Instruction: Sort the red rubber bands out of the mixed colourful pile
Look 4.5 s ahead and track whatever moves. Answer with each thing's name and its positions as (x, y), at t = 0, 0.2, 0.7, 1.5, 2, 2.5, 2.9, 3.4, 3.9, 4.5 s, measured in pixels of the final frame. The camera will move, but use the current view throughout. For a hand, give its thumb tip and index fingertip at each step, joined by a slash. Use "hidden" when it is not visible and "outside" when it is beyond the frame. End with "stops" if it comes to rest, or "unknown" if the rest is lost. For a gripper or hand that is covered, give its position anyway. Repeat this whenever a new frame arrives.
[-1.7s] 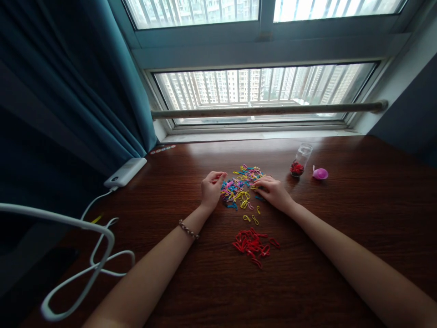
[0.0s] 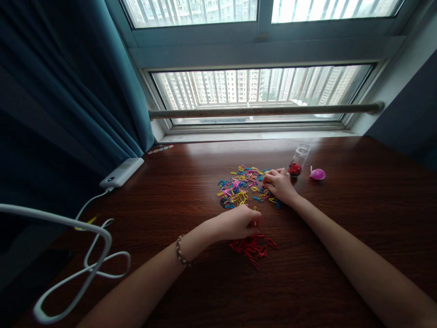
pile of mixed colourful rubber bands: (244, 187) (244, 187) (244, 187) (244, 187) (242, 188) (243, 187) (245, 187) (246, 187) (252, 183) (249, 185)
red rubber band: (255, 225) (258, 237) hidden hidden hidden hidden hidden hidden hidden hidden
left hand: (258, 233)/(257, 233) (255, 238)/(256, 241) (240, 187)/(241, 190) (221, 175)/(223, 177) (221, 175)/(223, 177) (221, 176)/(222, 179) (232, 195)/(227, 194) (234, 187)/(232, 185) (244, 193)/(241, 189) (233, 200)/(230, 197)
right hand: (263, 184)/(264, 184) (264, 182)/(264, 182) (266, 181)/(262, 181) (263, 182)/(264, 183) (254, 199)/(253, 198) (254, 201)/(247, 197) (255, 192)/(249, 190) (254, 189)/(249, 190) (243, 196)/(243, 194) (247, 191)/(246, 192)

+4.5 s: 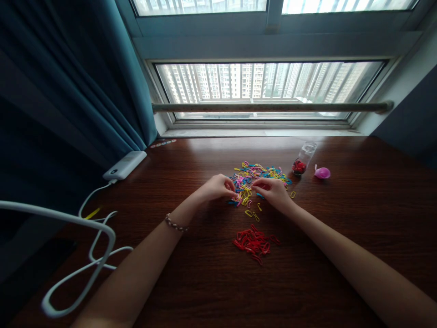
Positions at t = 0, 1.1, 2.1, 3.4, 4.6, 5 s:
left hand: (238, 196)/(235, 193) (242, 190)/(234, 190) (232, 207)/(232, 204) (241, 190)/(241, 180) (232, 176)/(234, 175) (244, 192)/(250, 184)
right hand: (252, 188)/(251, 188) (271, 170)/(270, 171) (248, 197)/(246, 199) (249, 225)/(246, 225) (270, 173)/(270, 172) (277, 171)/(276, 170)

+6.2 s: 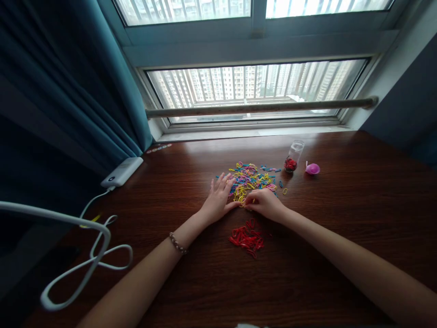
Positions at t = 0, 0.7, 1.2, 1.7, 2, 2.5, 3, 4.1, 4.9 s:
pile of mixed colourful rubber bands: (250, 182) (242, 186) (254, 188) (251, 189) (243, 191) (249, 193) (241, 190) (238, 190) (253, 191)
blue rubber band: hidden hidden hidden hidden hidden hidden hidden (336, 170) (369, 186)
left hand: (239, 203)/(236, 180) (231, 180)/(229, 171) (234, 185)/(233, 181) (221, 172)/(224, 171) (219, 177)/(222, 168) (221, 184)/(226, 181) (222, 181)/(228, 174) (220, 179)/(222, 172) (220, 179)/(222, 178)
right hand: (246, 206)/(246, 206) (238, 196)/(232, 189) (262, 165)/(261, 162) (263, 169)/(261, 170) (256, 196)/(249, 191) (261, 183)/(256, 183) (242, 197)/(236, 187) (244, 196)/(239, 183) (362, 184)/(360, 181)

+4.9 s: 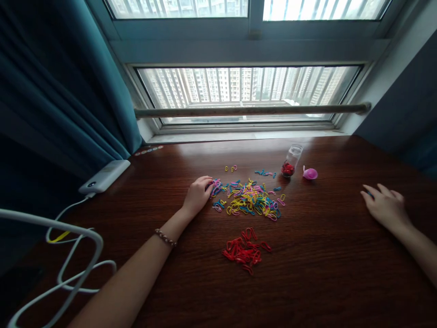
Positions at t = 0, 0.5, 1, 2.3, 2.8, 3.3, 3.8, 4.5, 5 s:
pile of mixed colourful rubber bands: (250, 198) (251, 199) (243, 194) (239, 198) (244, 193) (240, 195) (239, 195) stops
left hand: (214, 185)/(216, 183) (235, 203)/(241, 187) (222, 186)/(217, 176) (233, 194)/(241, 189) (229, 187)/(231, 185) (217, 185)/(225, 176) (210, 200)/(207, 190) (217, 189)/(216, 186) (211, 185)/(213, 183)
right hand: (361, 190)/(358, 186) (279, 205)/(271, 196) (240, 170)/(239, 170) (251, 216)/(240, 206) (255, 178)/(252, 176) (262, 176)/(256, 180) (270, 203)/(268, 197) (255, 188)/(253, 187) (262, 179)/(262, 177)

